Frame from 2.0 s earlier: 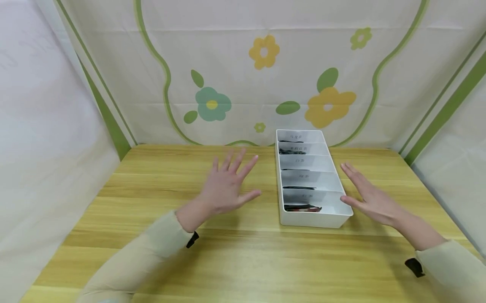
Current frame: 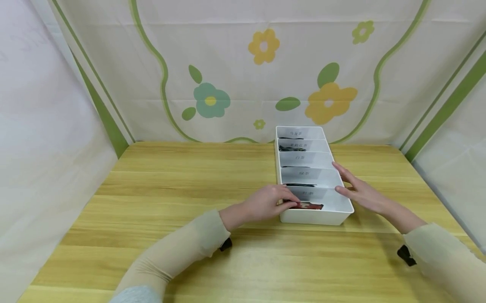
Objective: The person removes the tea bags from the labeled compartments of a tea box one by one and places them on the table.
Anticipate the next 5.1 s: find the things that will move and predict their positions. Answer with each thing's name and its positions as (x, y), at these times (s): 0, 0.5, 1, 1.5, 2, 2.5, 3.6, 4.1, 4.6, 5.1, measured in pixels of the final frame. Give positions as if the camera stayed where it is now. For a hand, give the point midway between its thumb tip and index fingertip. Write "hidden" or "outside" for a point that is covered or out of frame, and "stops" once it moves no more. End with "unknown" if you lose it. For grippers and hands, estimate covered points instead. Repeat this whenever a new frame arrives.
red and black tea bag: hidden hidden (301, 203) (304, 199) (303, 202) (305, 203) (272, 182) (227, 172) (192, 168) (177, 167)
left hand: (300, 208) (299, 209) (301, 210) (297, 201) (297, 202) (297, 203) (258, 181) (218, 162) (188, 154) (173, 154)

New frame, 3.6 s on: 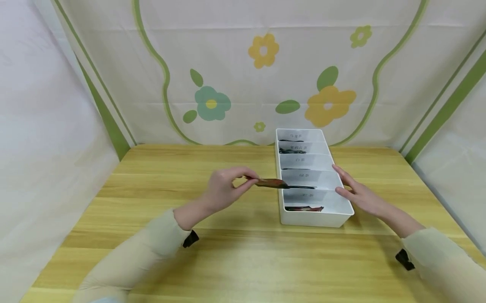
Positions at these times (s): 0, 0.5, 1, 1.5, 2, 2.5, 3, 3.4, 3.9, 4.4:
red and black tea bag: (272, 183) (228, 173) (193, 169) (178, 169) (178, 171) stops
left hand: (258, 182) (219, 164) (189, 156) (174, 156) (174, 162) (175, 163) (174, 157) (195, 150) (242, 171) (284, 204)

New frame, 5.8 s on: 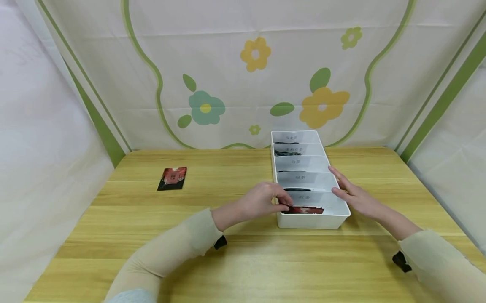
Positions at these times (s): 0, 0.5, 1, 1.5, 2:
red and black tea bag: (305, 210) (303, 208) (302, 204) (300, 190) (275, 181)
left hand: (292, 210) (291, 214) (287, 204) (282, 186) (260, 172)

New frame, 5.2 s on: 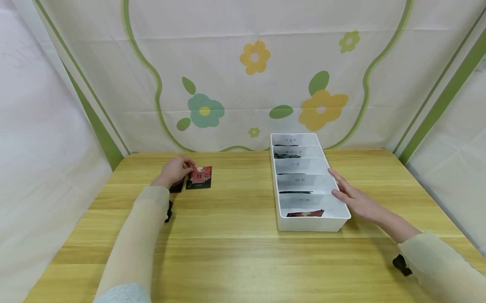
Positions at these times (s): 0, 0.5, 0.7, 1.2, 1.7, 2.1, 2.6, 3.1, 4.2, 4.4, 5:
red and black tea bag: hidden hidden hidden hidden hidden hidden (307, 210) (305, 208) (302, 202) (300, 198) (272, 173)
left hand: (193, 169) (204, 162) (218, 168) (260, 189) (288, 213) (292, 218) (294, 212) (295, 209) (291, 196) (288, 191) (257, 164)

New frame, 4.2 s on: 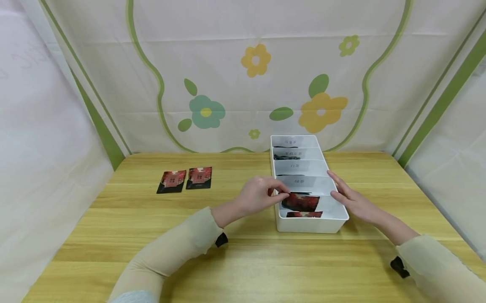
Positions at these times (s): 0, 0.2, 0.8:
red and black tea bag: (301, 202) (299, 199) (271, 173)
left hand: (290, 196) (287, 191) (257, 164)

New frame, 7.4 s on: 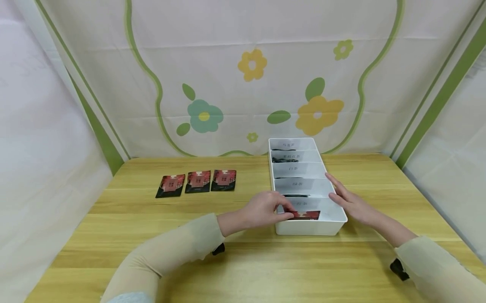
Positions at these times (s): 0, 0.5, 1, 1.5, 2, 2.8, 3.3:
red and black tea bag: (305, 215) (301, 212) (296, 193) (267, 175) (244, 171) (244, 178) (249, 178)
left hand: (295, 218) (293, 209) (282, 189) (251, 171) (231, 162) (237, 167) (243, 168)

